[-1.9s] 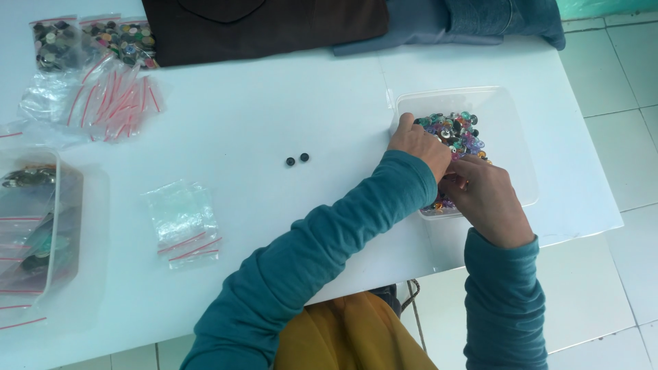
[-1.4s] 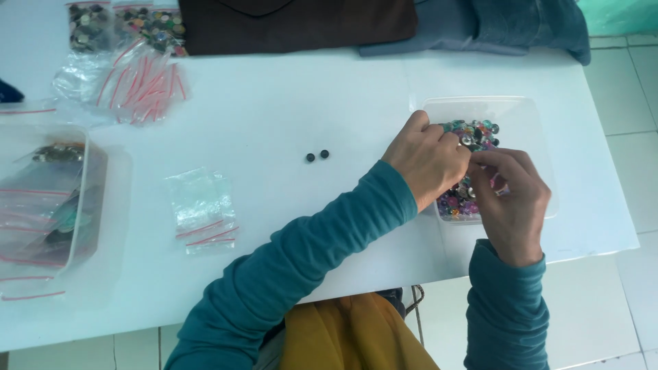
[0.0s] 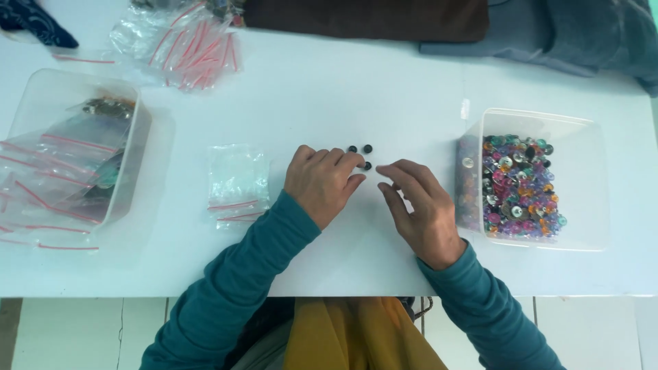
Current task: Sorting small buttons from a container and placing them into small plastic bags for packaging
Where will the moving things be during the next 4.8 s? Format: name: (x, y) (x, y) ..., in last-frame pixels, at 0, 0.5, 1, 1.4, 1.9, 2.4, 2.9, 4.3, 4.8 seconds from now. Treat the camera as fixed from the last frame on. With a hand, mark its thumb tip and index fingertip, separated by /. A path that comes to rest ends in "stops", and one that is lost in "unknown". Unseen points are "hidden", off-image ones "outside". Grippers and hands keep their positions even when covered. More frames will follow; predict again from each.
left hand: (362, 178)/(359, 164) (497, 201)/(494, 193) (500, 189)/(489, 194) (487, 182)/(483, 193) (491, 164)/(488, 169) (485, 159)/(485, 169) (475, 160)/(480, 163) (482, 184)/(472, 175) (503, 169)/(509, 159)
right hand: (384, 183)/(378, 166) (517, 216)/(508, 207) (499, 220)/(493, 209) (521, 204)/(522, 192) (525, 199)/(527, 190) (525, 198)/(527, 188) (527, 193)/(533, 181) (518, 181)/(524, 168) (544, 181)/(516, 154)

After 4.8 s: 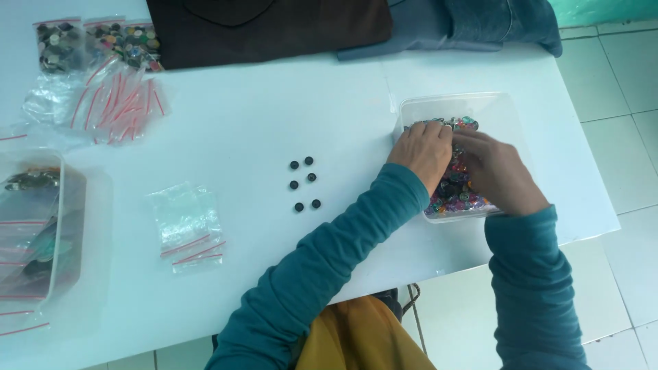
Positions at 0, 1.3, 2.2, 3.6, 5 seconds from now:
left hand: (438, 149)/(441, 139) (456, 149)/(453, 129) (451, 146)/(449, 131) (305, 237)/(297, 225) (451, 168)/(443, 175)
right hand: (473, 153)/(443, 133) (465, 135)/(457, 144) (471, 142)/(466, 131) (324, 221)/(313, 219) (468, 169)/(462, 158)

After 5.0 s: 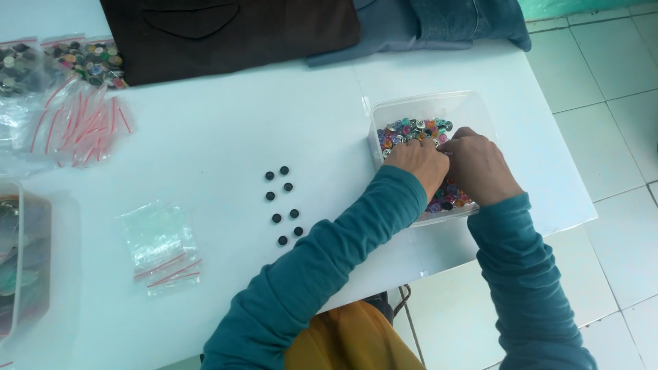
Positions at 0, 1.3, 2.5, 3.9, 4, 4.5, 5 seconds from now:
small black button: hidden (317, 211) (292, 265) stops
small black button: hidden (387, 217) (313, 253) stops
small clear zip bag with red seal: (158, 244) (158, 244) (158, 244) (167, 219) (182, 208) (241, 167) (238, 180)
left hand: (431, 166)/(424, 173) (319, 219)/(310, 212) (182, 277)/(177, 274) (178, 257)/(82, 214) (178, 244)/(101, 192) (241, 168)/(237, 167) (245, 173)/(232, 181)
right hand: (447, 167)/(441, 155) (385, 227)/(375, 210) (252, 244)/(241, 240) (208, 216)/(211, 209) (226, 209)/(233, 201) (253, 174)/(253, 152) (241, 185)/(242, 178)

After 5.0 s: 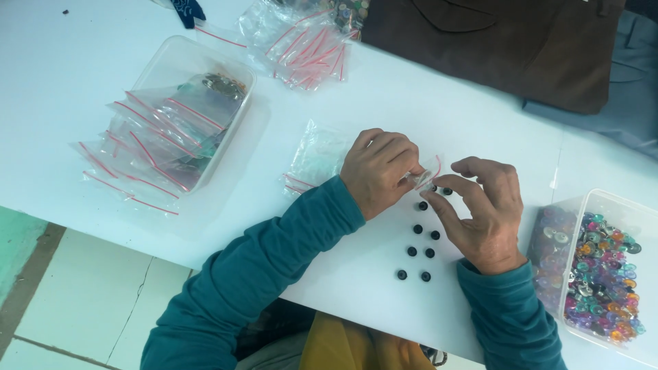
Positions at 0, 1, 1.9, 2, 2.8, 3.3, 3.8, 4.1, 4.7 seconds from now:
small black button: (433, 188) hidden (433, 184) (445, 179) hidden hidden hidden hidden hidden
small black button: (423, 206) (423, 206) (423, 206) (423, 206) (423, 206) (421, 205) (462, 178) hidden hidden
small black button: (442, 208) (442, 208) (442, 208) (442, 208) (442, 208) (434, 209) (474, 183) hidden hidden
small clear zip bag with red seal: (426, 177) (429, 178) (422, 161) (423, 163) (421, 164) (422, 165) (425, 171) (426, 172) (423, 167)
left hand: (423, 171)/(414, 173) (441, 200)/(448, 157) (428, 179)/(431, 137) (427, 181)/(431, 139) (428, 179)/(431, 144) (425, 178)/(431, 145) (426, 187)/(435, 153) (427, 188)/(436, 153) (423, 184)/(432, 149)
right hand: (428, 184)/(439, 179) (438, 187)/(435, 177) (436, 186)/(439, 180) (441, 181)/(442, 172) (461, 182)/(463, 174) (418, 209)/(414, 200) (455, 179)/(464, 170) (458, 180)/(465, 171) (420, 231)/(410, 222)

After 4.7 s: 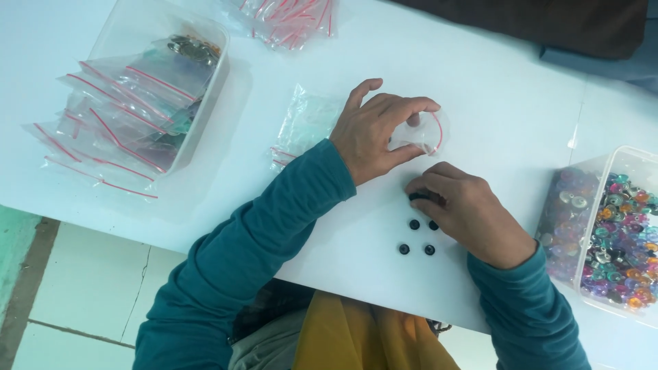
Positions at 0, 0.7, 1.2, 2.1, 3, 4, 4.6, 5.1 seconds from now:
small black button: (415, 197) (429, 153) hidden hidden hidden hidden hidden hidden
small black button: (429, 198) (444, 158) hidden hidden hidden hidden hidden hidden
small black button: (414, 224) (414, 224) (414, 224) (461, 170) hidden hidden hidden hidden
small black button: (433, 225) (433, 225) (433, 225) (470, 172) hidden hidden hidden hidden
small black button: (404, 249) (404, 249) (404, 249) (404, 249) (404, 249) (453, 167) hidden hidden
small black button: (429, 250) (429, 250) (429, 250) (429, 250) (425, 247) (459, 159) hidden hidden
small clear zip bag with red seal: (422, 133) (430, 154) (424, 134) (429, 154) (422, 130) (433, 163) (431, 151) (446, 143)
left hand: (423, 151)/(431, 111) (433, 167)/(448, 132) (425, 151)/(434, 109) (431, 168)/(447, 131) (426, 145)/(433, 106) (439, 181)/(454, 141) (437, 162)/(458, 127) (419, 149)/(439, 118)
right hand: (420, 203)/(409, 193) (453, 168)/(461, 146) (436, 232)/(426, 211) (459, 180)/(461, 161) (412, 259)/(406, 237) (460, 180)/(472, 156) (440, 167)/(444, 145) (439, 156)/(440, 145)

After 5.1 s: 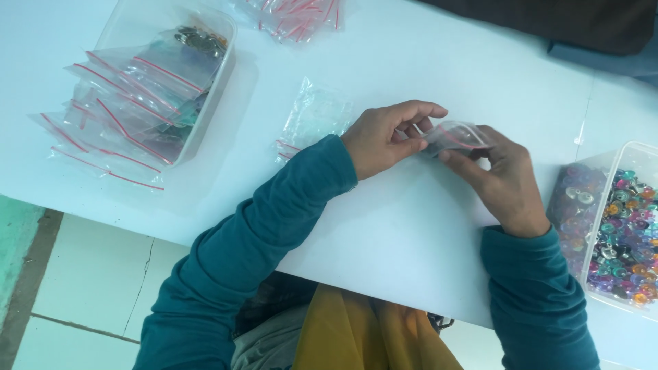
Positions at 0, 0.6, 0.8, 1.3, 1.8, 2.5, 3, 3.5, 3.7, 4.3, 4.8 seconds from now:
small clear zip bag with red seal: (450, 140) (450, 130) (453, 129) (447, 149) (452, 144) (457, 140) (453, 137) (452, 130) (452, 130) (452, 128) (463, 126)
left hand: (422, 146)/(444, 115) (423, 162)/(439, 128) (436, 160)/(438, 138) (429, 149)/(424, 148) (429, 152)/(424, 149) (434, 150)/(426, 150) (427, 166)/(421, 153) (429, 155)/(421, 142) (432, 157)/(426, 146) (428, 150)/(423, 146) (436, 149)/(431, 147)
right hand: (443, 153)/(444, 141) (435, 146)/(432, 151) (437, 152)/(438, 148) (433, 151)/(438, 153) (433, 149)/(439, 149) (432, 148)/(433, 146) (433, 148)/(433, 151) (435, 143)/(437, 147) (438, 145)/(438, 149) (437, 148)/(445, 144) (436, 148)/(443, 139)

